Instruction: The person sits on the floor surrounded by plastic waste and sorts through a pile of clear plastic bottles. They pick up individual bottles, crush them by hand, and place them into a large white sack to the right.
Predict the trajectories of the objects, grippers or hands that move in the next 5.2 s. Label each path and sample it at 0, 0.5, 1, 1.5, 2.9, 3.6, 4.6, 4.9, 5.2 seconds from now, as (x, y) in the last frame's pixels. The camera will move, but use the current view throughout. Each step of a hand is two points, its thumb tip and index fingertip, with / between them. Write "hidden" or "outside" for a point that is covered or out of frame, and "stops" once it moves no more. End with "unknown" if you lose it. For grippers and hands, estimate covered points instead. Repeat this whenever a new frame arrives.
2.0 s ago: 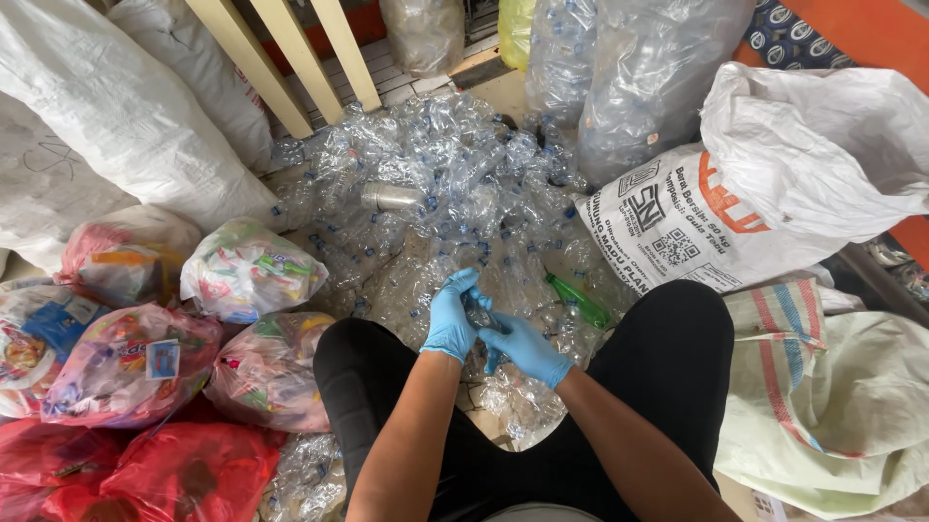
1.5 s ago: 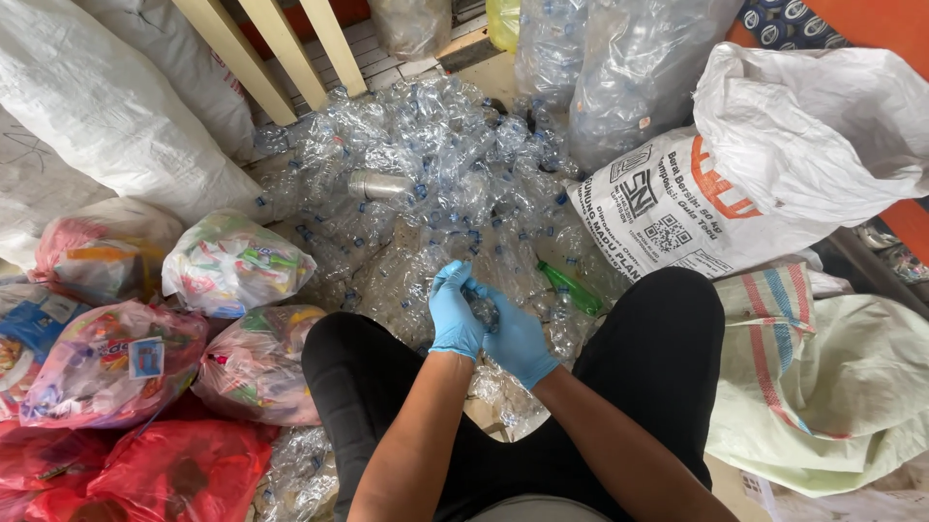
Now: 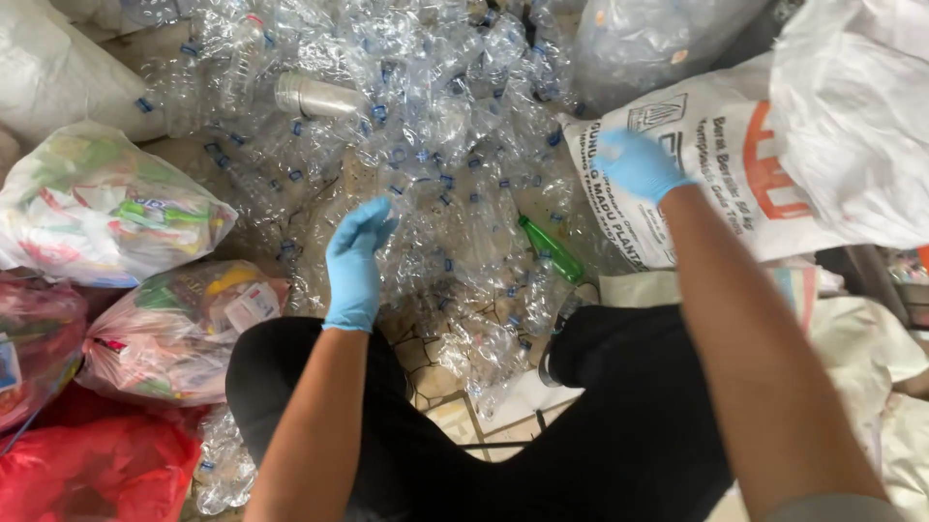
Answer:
clear plastic bottle: hidden (485, 239) (459, 242) (481, 287) (472, 343) (461, 294) (450, 296) (445, 293) (435, 302)
left hand: (373, 238)/(373, 205) (287, 216)/(371, 162) (314, 214)/(348, 161) (488, 321)/(491, 247) (463, 286)/(467, 269) (497, 261)/(471, 258) (468, 256)/(459, 246) (446, 241)/(430, 250) (420, 239)/(415, 259)
right hand: (596, 162)/(603, 162) (470, 275)/(507, 245) (456, 251)/(464, 243) (476, 292)/(487, 303) (500, 334)/(465, 343) (461, 332)/(478, 333) (454, 346)/(458, 339) (456, 319)/(478, 315) (452, 352)/(457, 317)

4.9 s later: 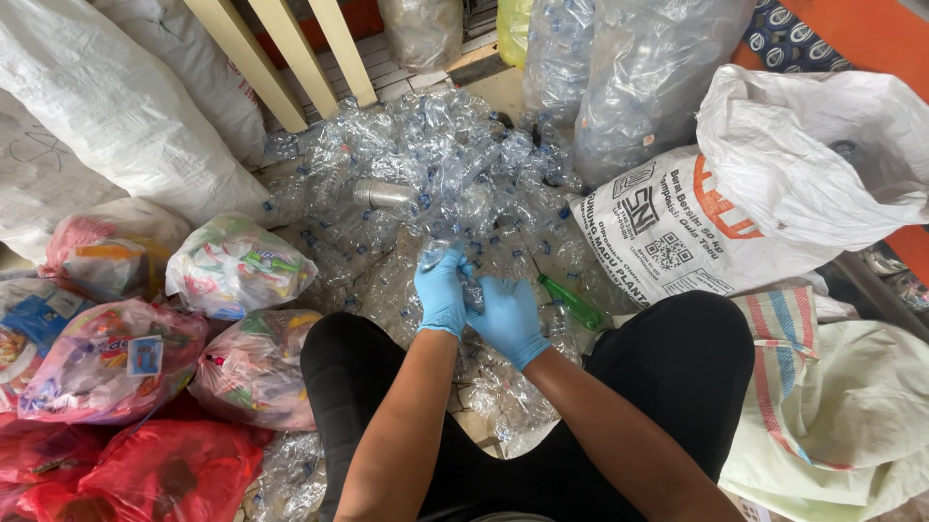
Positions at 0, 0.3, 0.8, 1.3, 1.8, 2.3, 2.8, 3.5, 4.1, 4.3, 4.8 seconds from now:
clear plastic bottle: (459, 281) (452, 289) (477, 315) (469, 292) (477, 285) (474, 288) (474, 288) outside hidden hidden hidden
left hand: (460, 247)/(449, 253) (442, 246)/(439, 261) (466, 292)/(458, 286) (489, 268)/(481, 261) (497, 267)/(488, 267) (501, 268)/(490, 269) (496, 269)/(482, 256) (487, 311)/(480, 282) (485, 274)/(482, 245) (484, 271)/(477, 249) (504, 303)/(501, 284)
right hand: (466, 298)/(481, 294) (462, 321)/(467, 301) (499, 312)/(450, 358) (460, 328)/(470, 333) (475, 304)/(484, 304) (469, 311)/(478, 310) (475, 315)/(479, 308) (917, 61)/outside unknown

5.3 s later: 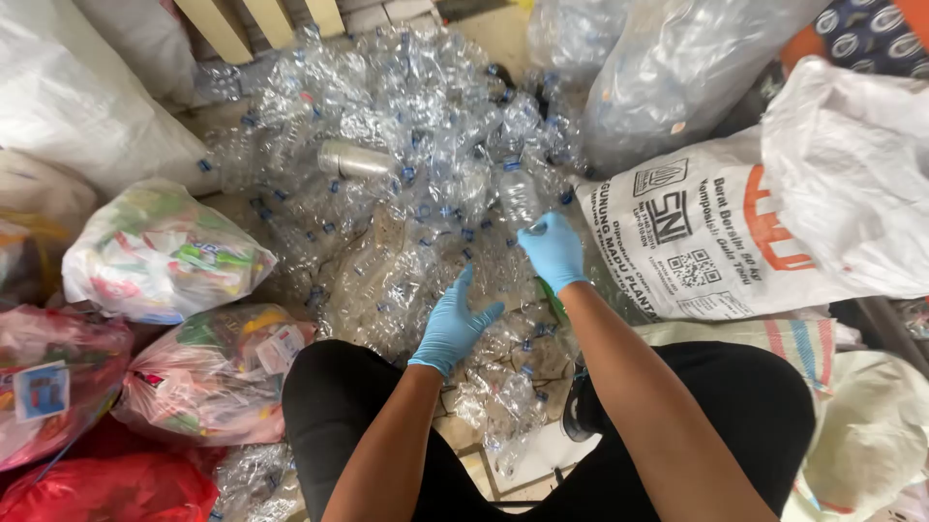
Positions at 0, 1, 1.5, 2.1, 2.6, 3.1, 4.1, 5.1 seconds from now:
clear plastic bottle with blue neck ring: (523, 200) (463, 329) (467, 329) (464, 338) (470, 329) (471, 332) (455, 341) (451, 340)
left hand: (500, 308)/(471, 271) (486, 329)/(466, 304) (485, 317)/(471, 309) (493, 318)/(449, 297) (481, 314)/(469, 296) (475, 310)/(467, 297) (476, 317)/(437, 296) (446, 297)/(442, 308)
right hand: (523, 237)/(536, 238) (449, 395)/(456, 351) (460, 366)/(464, 353) (450, 377)/(475, 340) (460, 364)/(465, 354) (468, 366)/(467, 362) (459, 380)/(466, 350) (448, 373)/(466, 374)

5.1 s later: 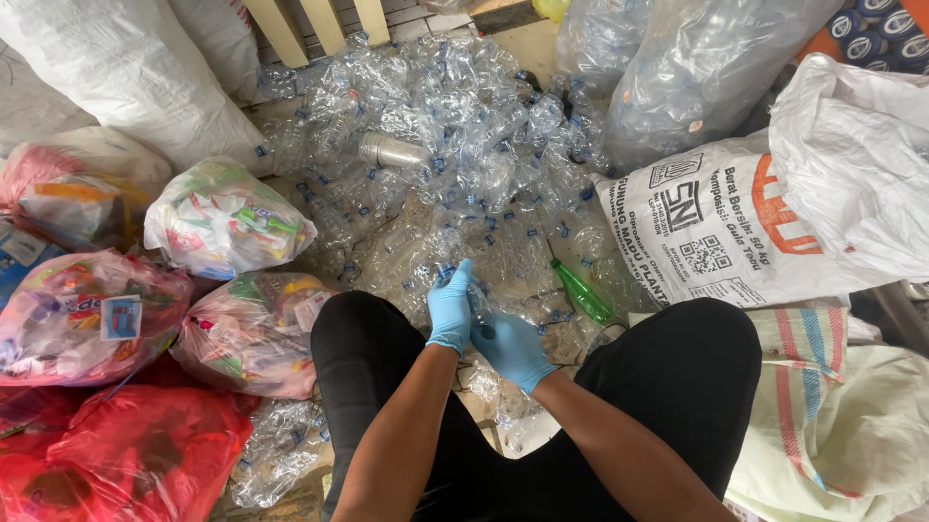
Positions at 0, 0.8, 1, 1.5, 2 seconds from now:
clear plastic bottle with blue neck ring: (472, 302) (483, 319) (477, 313) (478, 308) (480, 336)
left hand: (469, 264)/(465, 276) (467, 274)/(484, 278) (475, 269)/(476, 274) (492, 279)/(480, 272) (457, 299)/(467, 293)
right hand: (468, 329)/(483, 332) (499, 344)/(481, 349) (474, 342)/(474, 345) (469, 333)/(486, 335) (502, 336)/(481, 352)

